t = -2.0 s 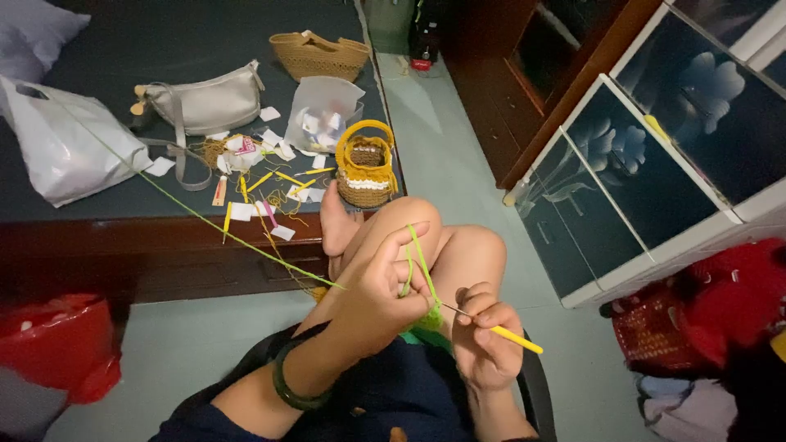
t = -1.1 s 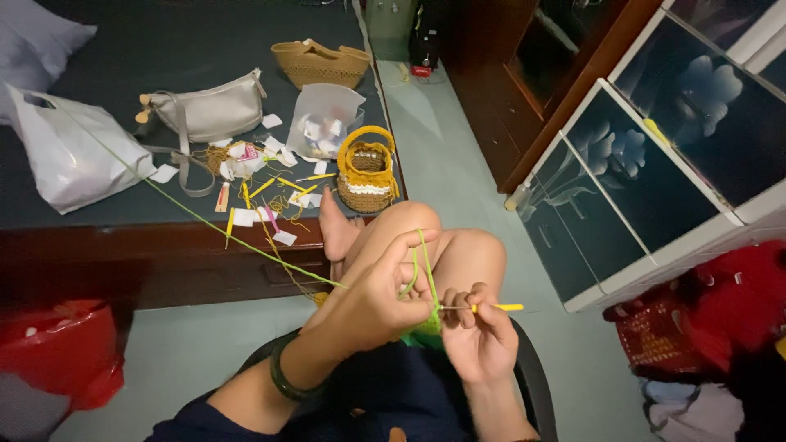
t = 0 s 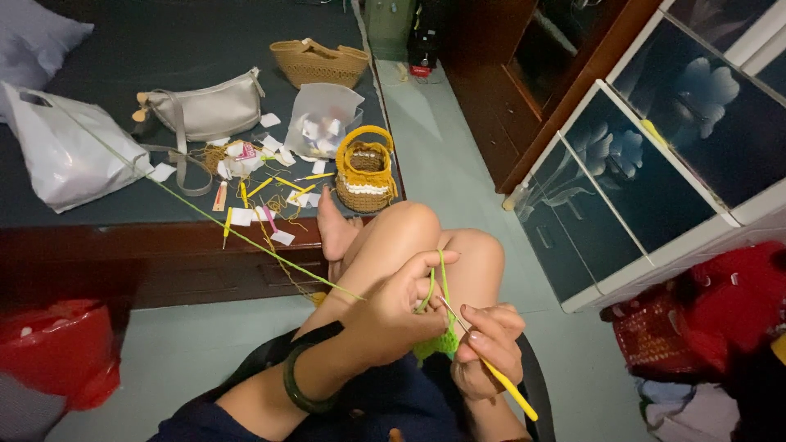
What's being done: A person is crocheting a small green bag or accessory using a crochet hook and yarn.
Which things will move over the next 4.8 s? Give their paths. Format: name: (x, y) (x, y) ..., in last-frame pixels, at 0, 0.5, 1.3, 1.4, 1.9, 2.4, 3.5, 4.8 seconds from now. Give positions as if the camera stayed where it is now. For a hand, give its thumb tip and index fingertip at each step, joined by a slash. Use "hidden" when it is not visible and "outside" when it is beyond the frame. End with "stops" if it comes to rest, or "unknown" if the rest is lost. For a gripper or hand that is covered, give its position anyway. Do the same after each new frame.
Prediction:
yellow-handled crochet hook: (490, 367) (508, 326) (520, 328) (520, 332) (510, 359) (515, 365) (507, 358) (513, 354)
green crochet piece with yarn: (438, 343) (441, 342) (441, 326) (441, 324) (444, 311) (451, 314) (432, 318) (429, 321)
left hand: (445, 319)/(457, 261) (446, 321)/(455, 262) (432, 306)/(446, 255) (431, 304)/(442, 260) (434, 302)/(440, 248) (443, 315)/(455, 254) (451, 318)/(454, 257) (460, 331)/(448, 246)
right hand: (464, 353)/(472, 339) (499, 333)/(489, 324) (502, 335)/(492, 326) (497, 337)/(491, 326) (478, 342)/(480, 336) (485, 350)/(485, 339) (481, 345)/(477, 340) (486, 344)/(485, 346)

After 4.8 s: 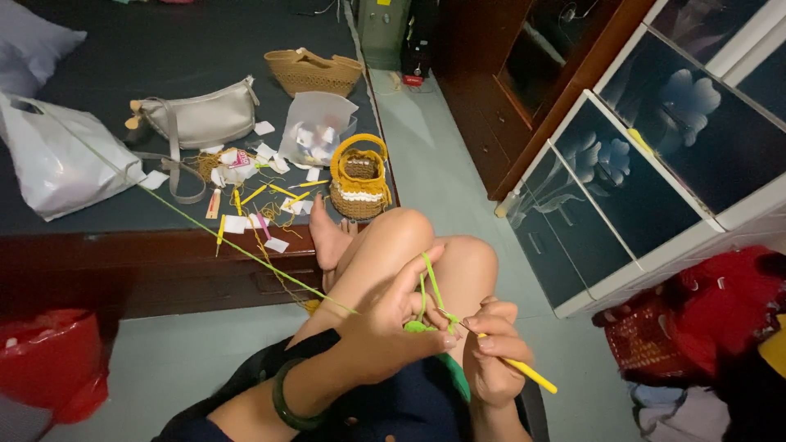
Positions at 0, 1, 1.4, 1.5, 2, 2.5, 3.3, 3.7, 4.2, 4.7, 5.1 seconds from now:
yellow-handled crochet hook: (506, 359) (496, 354) (494, 356) (496, 354) (505, 351) (491, 364) (509, 360) (506, 343) (512, 337) (515, 331) (514, 328)
green crochet piece with yarn: (424, 327) (423, 323) (420, 322) (418, 321) (420, 324) (413, 319) (421, 326) (419, 325) (405, 316) (404, 309) (404, 306)
left hand: (454, 337)/(442, 253) (452, 330)/(444, 256) (449, 328)/(439, 257) (449, 327)/(438, 258) (448, 331)/(442, 267) (446, 325)/(436, 261) (452, 336)/(444, 267) (451, 336)/(445, 264) (442, 326)/(437, 257) (441, 323)/(436, 259) (436, 321)/(436, 262)
right hand: (479, 350)/(479, 352) (471, 343)/(465, 340) (468, 338)/(461, 343) (470, 338)/(462, 341) (476, 340)/(472, 337) (465, 341)/(451, 348) (479, 349)/(474, 351) (491, 344)/(479, 341) (504, 343)/(483, 332) (509, 336)/(487, 330) (510, 331)/(488, 326)

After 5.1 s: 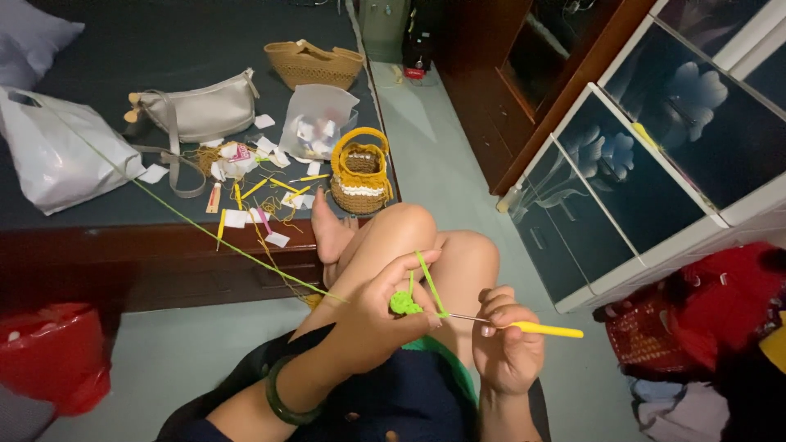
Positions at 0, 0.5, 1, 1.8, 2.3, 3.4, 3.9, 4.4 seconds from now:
yellow-handled crochet hook: (517, 325) (497, 335) (498, 319) (514, 314) (522, 324) (495, 376) (502, 383) (518, 355)
green crochet piece with yarn: (405, 303) (417, 313) (419, 307) (420, 306) (422, 309) (435, 299) (442, 317) (434, 302)
left hand: (438, 318)/(438, 259) (441, 322)/(450, 269) (440, 321)/(444, 265) (433, 314)/(439, 261) (435, 315)/(440, 263) (424, 310)/(428, 263) (454, 314)/(433, 268) (450, 318)/(440, 261)
right hand: (513, 328)/(490, 323) (486, 338)/(469, 327) (495, 322)/(481, 313) (511, 319)/(490, 312) (511, 326)/(495, 321) (469, 352)/(474, 345) (479, 364)/(483, 352) (500, 352)/(493, 343)

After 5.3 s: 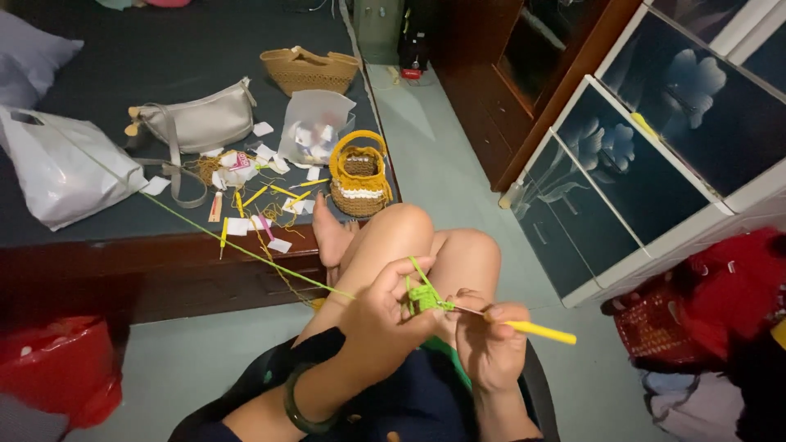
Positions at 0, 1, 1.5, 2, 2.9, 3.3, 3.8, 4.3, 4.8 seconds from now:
yellow-handled crochet hook: (513, 324) (502, 315) (499, 313) (510, 327) (462, 385) (481, 363) (463, 383) (499, 343) (491, 374)
green crochet piece with yarn: (425, 298) (430, 314) (423, 312) (413, 313) (411, 305) (416, 304) (412, 302) (413, 306) (417, 311)
left hand: (439, 311)/(431, 264) (442, 317)/(441, 281) (433, 316)/(433, 278) (422, 316)/(428, 276) (412, 307)/(416, 277) (420, 305)/(419, 271) (417, 302)/(414, 269) (419, 305)/(413, 270) (424, 310)/(415, 274)
right hand: (504, 327)/(489, 317) (496, 320)/(478, 308) (494, 318)/(476, 307) (494, 330)/(478, 320) (441, 354)/(442, 347) (453, 345)/(455, 338) (446, 351)/(444, 347) (479, 338)/(472, 328) (469, 363)/(459, 346)

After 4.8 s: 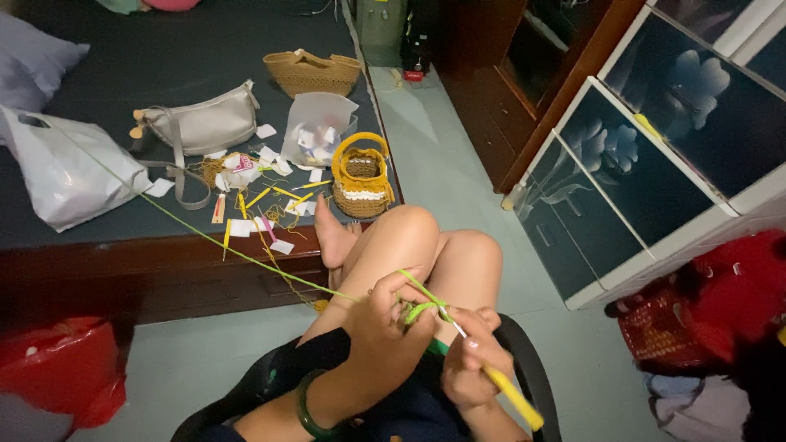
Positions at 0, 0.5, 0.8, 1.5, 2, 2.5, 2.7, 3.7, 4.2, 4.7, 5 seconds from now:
yellow-handled crochet hook: (494, 374) (492, 368) (483, 369) (481, 382) (473, 377) (494, 376) (507, 369) (506, 373) (481, 390) (498, 381) (513, 362)
green crochet piece with yarn: (419, 312) (421, 317) (430, 322) (425, 314) (409, 308) (412, 306) (414, 308) (422, 321) (426, 313) (442, 325) (437, 322)
left hand: (426, 311)/(417, 275) (432, 313)/(413, 275) (447, 318)/(429, 284) (442, 316)/(426, 271) (425, 308)/(411, 264) (422, 308)/(413, 268) (426, 311)/(417, 271) (432, 316)/(436, 283) (431, 312)/(427, 297) (453, 332)/(439, 269) (446, 333)/(439, 267)
right hand: (471, 364)/(461, 347) (467, 355)/(467, 344) (464, 350)/(462, 342) (461, 355)/(460, 350) (452, 363)/(451, 362) (477, 368)/(469, 357) (488, 370)/(479, 352) (484, 368)/(476, 352) (463, 370)/(462, 357) (475, 364)/(471, 352) (491, 361)/(479, 350)

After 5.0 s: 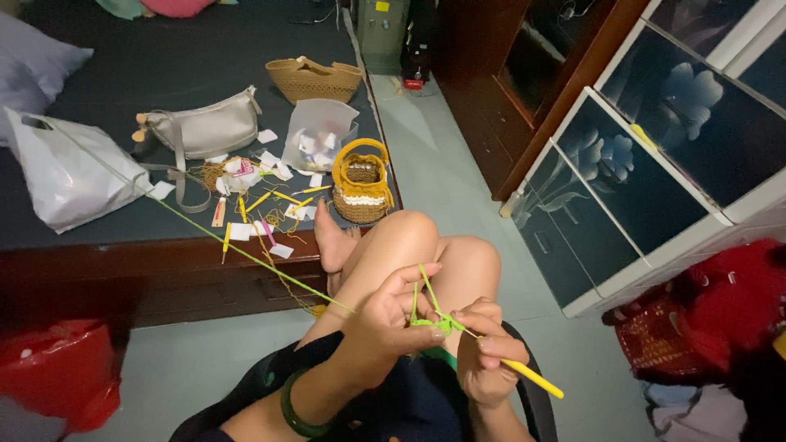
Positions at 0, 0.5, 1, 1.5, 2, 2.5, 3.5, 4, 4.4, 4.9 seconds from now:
yellow-handled crochet hook: (511, 363) (519, 333) (501, 373) (509, 334) (519, 338) (521, 347) (499, 384) (488, 396) (476, 384) (505, 368)
green crochet piece with yarn: (436, 324) (425, 315) (426, 321) (437, 323) (425, 319) (424, 319) (430, 318) (431, 319) (441, 324) (426, 311)
left hand: (445, 334)/(438, 270) (432, 319)/(430, 268) (439, 328)/(435, 272) (442, 327)/(439, 281) (433, 322)/(433, 277) (431, 318)/(432, 280) (443, 317)/(431, 281) (443, 320)/(430, 283) (452, 330)/(440, 284) (437, 315)/(425, 271)
right hand: (489, 362)/(477, 352) (513, 338)/(490, 323) (477, 367)/(467, 352) (504, 340)/(486, 327) (511, 345)/(490, 332) (505, 346)/(487, 335) (484, 371)/(478, 358) (472, 382)/(475, 369) (461, 366)/(464, 357) (484, 357)/(475, 346)

